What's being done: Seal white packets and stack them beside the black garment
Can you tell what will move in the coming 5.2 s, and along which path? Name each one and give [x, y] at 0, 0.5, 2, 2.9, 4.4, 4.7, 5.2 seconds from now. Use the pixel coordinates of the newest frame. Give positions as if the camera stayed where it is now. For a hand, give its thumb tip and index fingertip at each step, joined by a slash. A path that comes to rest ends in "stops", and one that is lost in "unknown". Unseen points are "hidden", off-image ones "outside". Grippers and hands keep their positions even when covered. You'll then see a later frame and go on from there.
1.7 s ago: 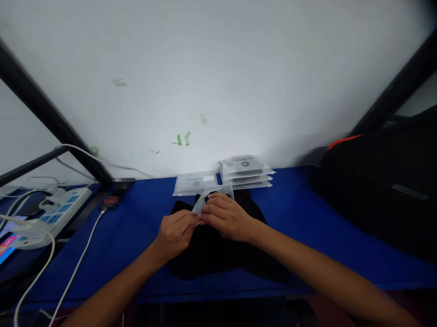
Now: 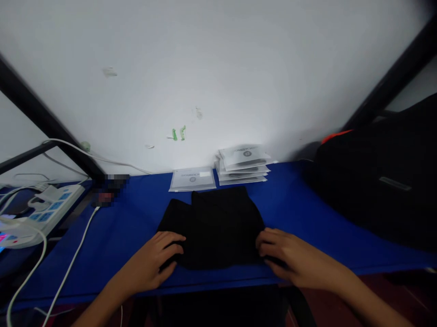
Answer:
black garment: [215, 230] [214, 219] [204, 214] [205, 219] [212, 213] [212, 209] [221, 228]
left hand: [172, 258]/[185, 255] [175, 214]/[173, 221] [168, 201]/[168, 203] [165, 215]/[161, 211] [203, 229]/[212, 218] [206, 222]/[211, 216] [197, 195]/[198, 195]
right hand: [269, 262]/[264, 266] [253, 207]/[250, 207] [246, 217]/[239, 220] [247, 225]/[241, 218] [248, 227]/[240, 213] [243, 230]/[233, 210] [243, 233]/[224, 227]

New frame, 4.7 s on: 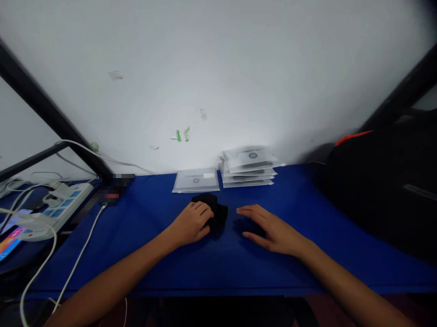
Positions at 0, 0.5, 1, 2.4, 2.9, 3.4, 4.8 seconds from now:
black garment: [214, 213] [223, 232] [220, 235] hidden hidden hidden hidden
white packet: [196, 181] [196, 181] [192, 186] [198, 212] [200, 211] [200, 209] [238, 150]
left hand: [207, 225]/[213, 220] [199, 198]/[200, 197] [191, 202]/[200, 198] [198, 240]/[224, 208] [198, 242]/[224, 210] [189, 233]/[207, 219] [199, 209]/[206, 204]
right hand: [245, 235]/[235, 214] [245, 239]/[225, 231] [242, 238]/[213, 225] unknown

